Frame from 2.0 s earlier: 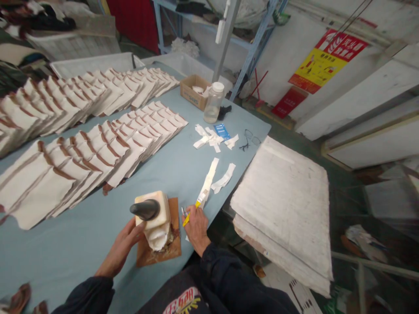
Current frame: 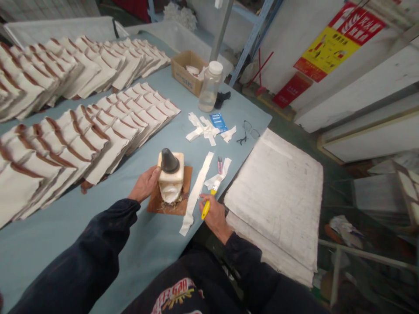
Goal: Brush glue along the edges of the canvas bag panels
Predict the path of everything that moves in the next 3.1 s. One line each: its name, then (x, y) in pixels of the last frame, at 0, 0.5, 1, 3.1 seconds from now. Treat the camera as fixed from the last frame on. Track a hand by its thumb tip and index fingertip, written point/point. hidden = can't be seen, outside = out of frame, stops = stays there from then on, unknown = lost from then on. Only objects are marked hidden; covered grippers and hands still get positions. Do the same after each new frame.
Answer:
yellow-handled glue brush: (210, 200) (207, 209) (197, 191) (217, 239)
glue pot with black cone top and brown base: (171, 179) (170, 178) (170, 178) (183, 178)
left hand: (161, 167)/(164, 168) (148, 176)/(153, 180) (171, 185)/(161, 176) (173, 193)/(170, 187)
right hand: (202, 200)/(202, 198) (198, 213)/(200, 209) (194, 200)/(189, 193) (199, 247)/(203, 243)

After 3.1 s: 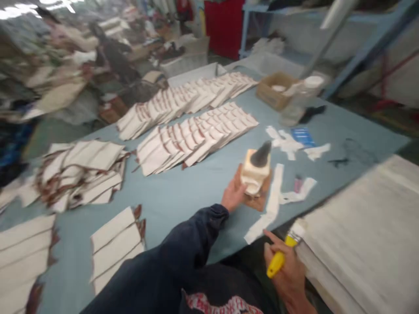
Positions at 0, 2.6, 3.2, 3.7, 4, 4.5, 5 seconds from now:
yellow-handled glue brush: (285, 249) hidden (134, 270) (101, 301) outside outside outside
glue pot with black cone top and brown base: (255, 174) (239, 182) stops
cream canvas bag with brown trim: (117, 247) (105, 268) (36, 298) outside outside outside outside
left hand: (243, 185)/(239, 181) (91, 248)/(98, 245) (56, 278)/(57, 290) outside outside outside outside

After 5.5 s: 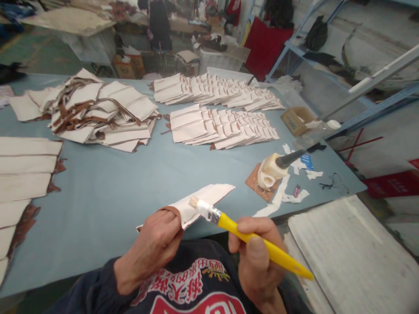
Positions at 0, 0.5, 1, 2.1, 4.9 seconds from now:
yellow-handled glue brush: (244, 234) (208, 244) (222, 209) (201, 212) (274, 189)
cream canvas bag with brown trim: (191, 206) (188, 196) (180, 188) (177, 182) hidden
left hand: (178, 222)/(181, 237) (181, 212)/(182, 228) (170, 206)/(176, 218) (172, 200)/(181, 205) unknown
right hand: (253, 236)/(236, 235) (201, 264)/(197, 263) (237, 206)/(225, 211) (191, 224)/(187, 221) (271, 189)/(269, 186)

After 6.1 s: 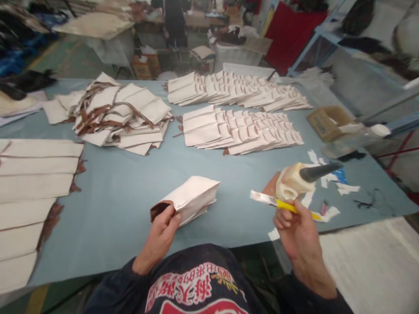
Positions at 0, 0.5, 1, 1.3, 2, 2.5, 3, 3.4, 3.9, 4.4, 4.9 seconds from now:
yellow-handled glue brush: (287, 207) (233, 248) (228, 244) outside (202, 304) (197, 297) (218, 281) (190, 258) (207, 255) (226, 249) (197, 279)
cream canvas bag with brown trim: (188, 200) (176, 210) (171, 214) (168, 218) (171, 211) (173, 211) (178, 229) (173, 239) (171, 240) (173, 238) (172, 243)
left hand: (180, 212)/(182, 219) (163, 235)/(168, 251) (158, 243)/(166, 258) (158, 245)/(166, 257) (160, 239)/(170, 247) (160, 238)/(167, 253) (161, 243)/(176, 250) (159, 249)/(168, 263) (160, 252)/(176, 259) (159, 254)/(165, 272) (160, 258)/(166, 273)
right hand: (296, 200)/(291, 205) (237, 234)/(228, 243) (241, 234)/(231, 241) outside/(195, 311) outside/(183, 302) outside/(179, 308) (201, 292)/(198, 286) (173, 260)/(169, 262) (197, 256)/(192, 258) (219, 244)/(214, 248) (193, 274)/(190, 276)

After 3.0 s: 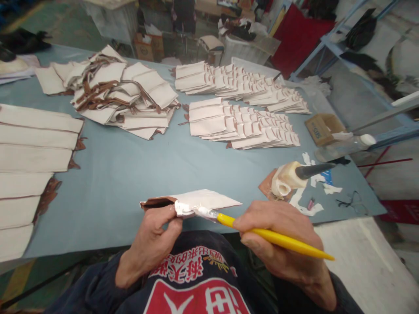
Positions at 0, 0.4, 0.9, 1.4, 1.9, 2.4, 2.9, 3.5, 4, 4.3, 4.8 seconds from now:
yellow-handled glue brush: (252, 229) (227, 213) (236, 215) (250, 212) (228, 233) (255, 213) (250, 234) (254, 245) (255, 241) (270, 241) (217, 189)
cream canvas bag with brown trim: (193, 203) (188, 212) (186, 212) (188, 211) (188, 214) (199, 223) (195, 230) (195, 245) (194, 238) (197, 235) (188, 235)
left hand: (179, 214)/(192, 221) (176, 219)/(183, 232) (176, 221)/(191, 228) (176, 223)/(182, 238) (178, 227)/(183, 239) (179, 231)/(192, 228) (184, 228)/(182, 224) (183, 238)/(173, 243) (183, 233)/(177, 232) (176, 230)/(174, 224) (180, 237)/(184, 225)
right hand: (239, 237)/(232, 235) (212, 213)/(205, 217) (227, 215)/(222, 217) (244, 208)/(239, 212) (225, 228)/(220, 231) (272, 199)/(258, 206) (252, 232)/(239, 230) (247, 245)/(235, 243) (259, 249)/(241, 241) (266, 247)/(252, 239) (216, 191)/(208, 186)

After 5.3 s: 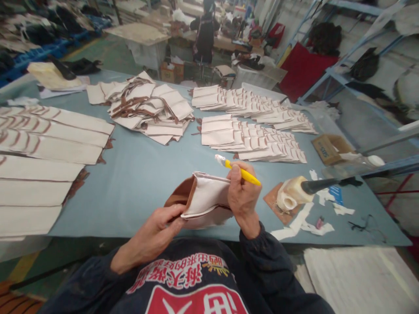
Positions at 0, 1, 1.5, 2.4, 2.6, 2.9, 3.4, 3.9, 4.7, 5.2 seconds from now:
yellow-handled glue brush: (238, 170) (230, 225) (263, 196) (237, 195) (233, 195) (229, 192) (228, 183) (236, 167) (236, 188) (238, 192)
cream canvas bag with brown trim: (203, 201) (194, 202) (205, 204) (196, 208) (196, 210) (195, 210) (194, 208) (202, 193) (194, 198) (192, 187)
left hand: (187, 218)/(197, 218) (187, 214)/(193, 222) (190, 198)/(198, 199) (191, 202)/(201, 196) (193, 202)/(199, 197) (191, 200)/(198, 196) (191, 200)/(197, 198) (181, 196)/(186, 198) (182, 205)/(186, 215) (182, 202)/(186, 214)
right hand: (237, 167)/(232, 165) (230, 223)/(220, 226) (283, 185)/(265, 196) (231, 194)/(223, 197) (233, 197)/(223, 200) (227, 193)/(219, 194) (224, 186)/(217, 184) (231, 165)/(225, 164) (240, 179)/(231, 189) (237, 187)/(228, 197)

